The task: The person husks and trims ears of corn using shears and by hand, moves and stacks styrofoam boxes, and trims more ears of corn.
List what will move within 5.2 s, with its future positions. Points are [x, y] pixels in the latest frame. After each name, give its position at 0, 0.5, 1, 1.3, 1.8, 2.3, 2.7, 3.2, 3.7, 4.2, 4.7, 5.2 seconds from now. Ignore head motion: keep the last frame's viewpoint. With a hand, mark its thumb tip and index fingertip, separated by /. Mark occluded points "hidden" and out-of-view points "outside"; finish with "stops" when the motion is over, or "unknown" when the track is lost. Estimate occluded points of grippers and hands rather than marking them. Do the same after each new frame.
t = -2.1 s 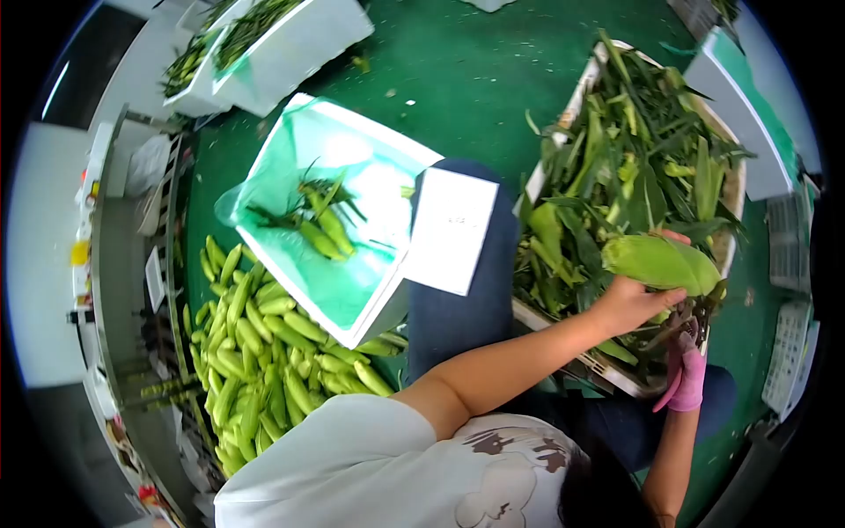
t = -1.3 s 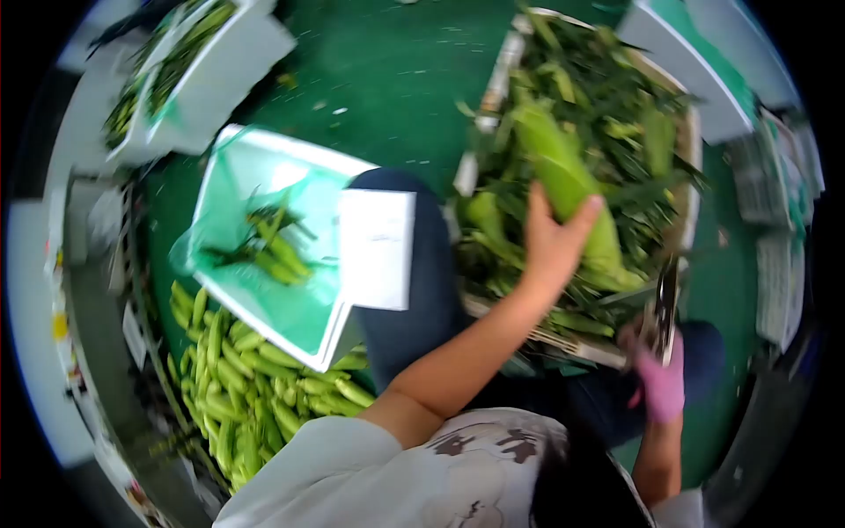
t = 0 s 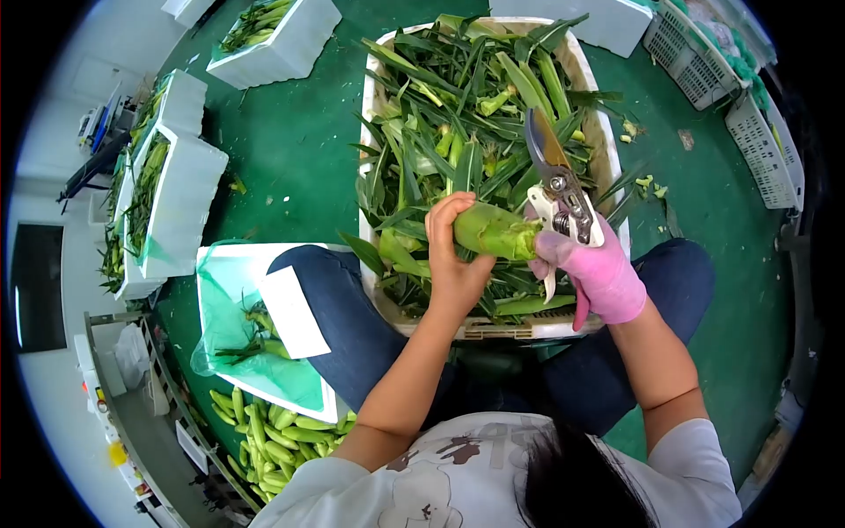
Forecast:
green ear of corn: [496, 232] [509, 250] [510, 281] [242, 432] hidden hidden hidden hidden hidden hidden hidden hidden
green ear of corn: [268, 325] [268, 325] [268, 325] [268, 325] [268, 325] [268, 325] [223, 330] [279, 259] [498, 208] [474, 267] [461, 237] [514, 258]
pruning shears: [564, 198] [581, 204] [663, 168] [561, 192] [584, 192] [573, 252] [542, 227] [575, 183] [570, 220] [584, 239] [578, 242] [589, 222]
left hand: [493, 240]/[470, 204] [538, 285]/[523, 224] [476, 323]/[458, 253] [269, 447]/[262, 439] [243, 468]/[233, 466] [302, 318]/[309, 321] [227, 329]/[234, 326] [257, 279]/[331, 229] [522, 250]/[472, 183] [458, 327]/[467, 232] [488, 277]/[451, 217] [515, 282]/[527, 244]
right hand: [543, 237]/[533, 222] [554, 257]/[536, 224] [651, 201]/[625, 164] [558, 199]/[533, 188] [579, 216]/[562, 215] [559, 260]/[562, 258] [526, 242]/[523, 224] [563, 210]/[553, 168] [565, 268]/[580, 201] [586, 284]/[570, 251] [577, 288]/[546, 258] [587, 258]/[573, 258]

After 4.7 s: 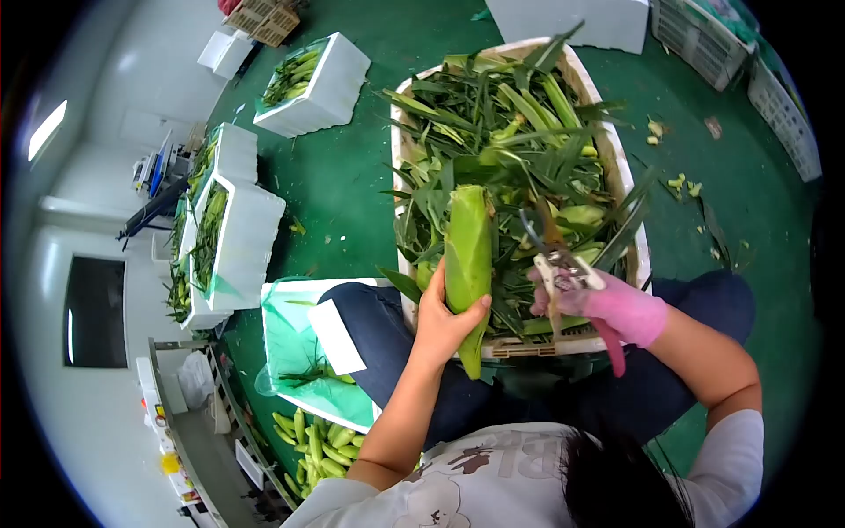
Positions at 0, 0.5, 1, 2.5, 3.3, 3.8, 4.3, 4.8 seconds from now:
green ear of corn: [469, 267] [506, 283] [472, 253] [550, 256] [511, 227] [519, 244] [527, 282] [511, 293]
pruning shears: [560, 261] [568, 242] [568, 255] [582, 264] [582, 254] [580, 250] [557, 243] [540, 167]
left hand: [490, 300]/[459, 250] [505, 303]/[527, 267] [501, 287]/[471, 240] [506, 234]/[554, 240] [527, 271]/[486, 236] [512, 296]/[487, 256] [518, 291]/[505, 272] [443, 295]/[501, 299]
right hand: [556, 304]/[536, 279] [565, 276]/[557, 276] [569, 284]/[552, 278] [562, 296]/[546, 281] [574, 289]/[584, 234] [579, 271]/[575, 250] [544, 265]/[542, 254] [531, 197]/[539, 179]

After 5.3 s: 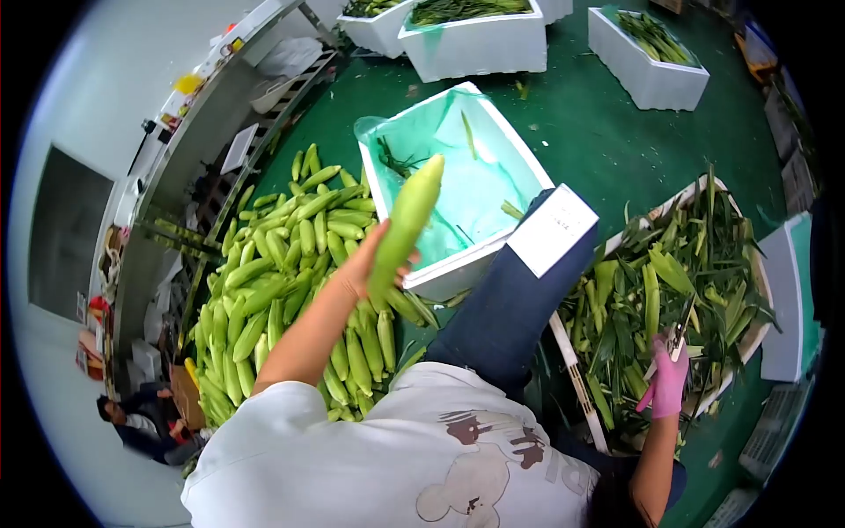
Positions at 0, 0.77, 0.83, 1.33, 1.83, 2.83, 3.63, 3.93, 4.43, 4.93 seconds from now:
green ear of corn: [405, 226] [483, 199] stops
pruning shears: [677, 339] [688, 353] [689, 352] hidden hidden [664, 365] hidden hidden hidden hidden
white paper note: [552, 230] [559, 229] [558, 230] [220, 261] [227, 253] [270, 211] [179, 416] [184, 408] [184, 415] [193, 403]
left hand: [382, 220]/[414, 237] [522, 235]/[518, 246] [523, 238]/[519, 245] [235, 283]/[237, 285] unknown
right hand: [660, 345]/[666, 331] [679, 350]/[681, 340] [680, 351]/[682, 341] [685, 335]/[676, 332] unknown

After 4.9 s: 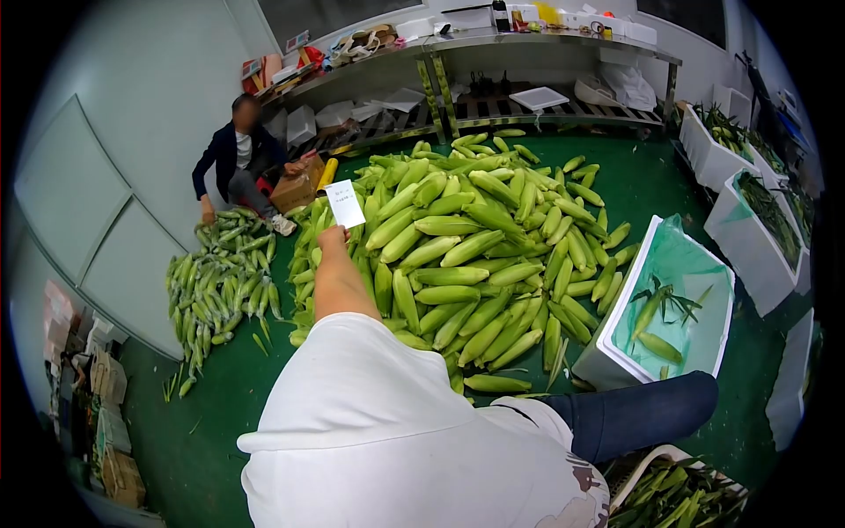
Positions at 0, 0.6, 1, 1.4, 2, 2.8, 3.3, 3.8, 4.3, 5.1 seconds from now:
green ear of corn: [659, 347] [659, 347] [659, 347] [659, 347] [659, 347] [733, 451] hidden outside stops
white paper note: [345, 205] [338, 207] [315, 204] hidden hidden hidden hidden hidden hidden hidden
left hand: [341, 228]/[343, 227] [335, 227]/[340, 230] [315, 226]/[319, 229] [370, 209]/[370, 207] [662, 349]/[666, 333] [752, 444]/[773, 435] unknown
right hand: [663, 520]/[656, 513] [661, 524]/[653, 518] outside/[649, 525] outside outside outside unknown

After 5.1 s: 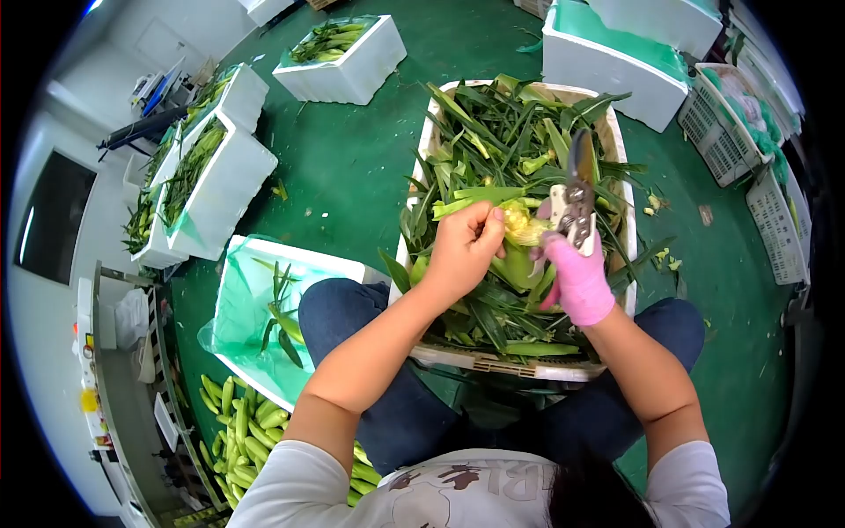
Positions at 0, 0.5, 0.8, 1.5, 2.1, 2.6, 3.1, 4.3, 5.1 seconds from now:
green ear of corn: [520, 240] [532, 249] [280, 253] hidden hidden hidden hidden hidden hidden
green ear of corn: [288, 325] [288, 325] [288, 325] [288, 325] [252, 312] hidden hidden [491, 197] [496, 230]
pruning shears: [574, 207] [561, 254] [506, 345] hidden hidden hidden hidden [549, 217] [567, 221]
left hand: [503, 211]/[495, 239] [497, 226]/[528, 264] [256, 324]/[283, 311] [259, 362]/[256, 356] [251, 323]/[257, 307] unknown
right hand: [547, 237]/[543, 213] [544, 278]/[537, 241] [486, 351]/[474, 311] [564, 273]/[552, 269] [496, 228]/[490, 226] unknown

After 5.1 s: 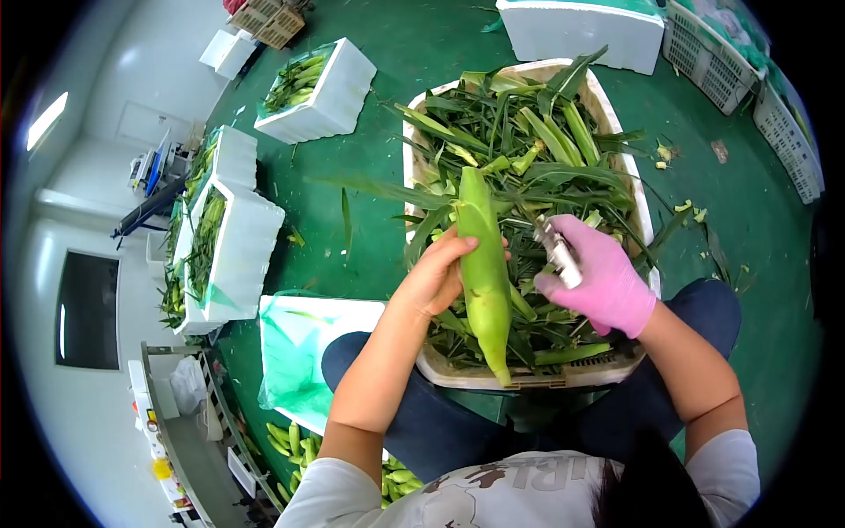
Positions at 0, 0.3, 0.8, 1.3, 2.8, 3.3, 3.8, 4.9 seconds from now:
green ear of corn: [483, 271] [479, 281] [438, 229] [441, 229] hidden hidden hidden hidden
pruning shears: [554, 247] [537, 241] [531, 263] [525, 260] [513, 312] [612, 222] [718, 272] hidden
white styrofoam box with green liner: [314, 360] [314, 360] [314, 360] [314, 360] [314, 360] [277, 334] [161, 164] hidden
left hand: [476, 233]/[494, 221] [508, 263]/[487, 227] [413, 211]/[414, 193] [422, 223]/[415, 202] [321, 487]/[336, 469] [333, 399]/[334, 394] [103, 343]/[116, 329] unknown
right hand: [548, 278]/[550, 239] [552, 279]/[558, 224] [535, 279]/[513, 283] [514, 278]/[505, 271] [503, 316]/[501, 296] [610, 231]/[589, 235] [712, 283]/[696, 280] unknown

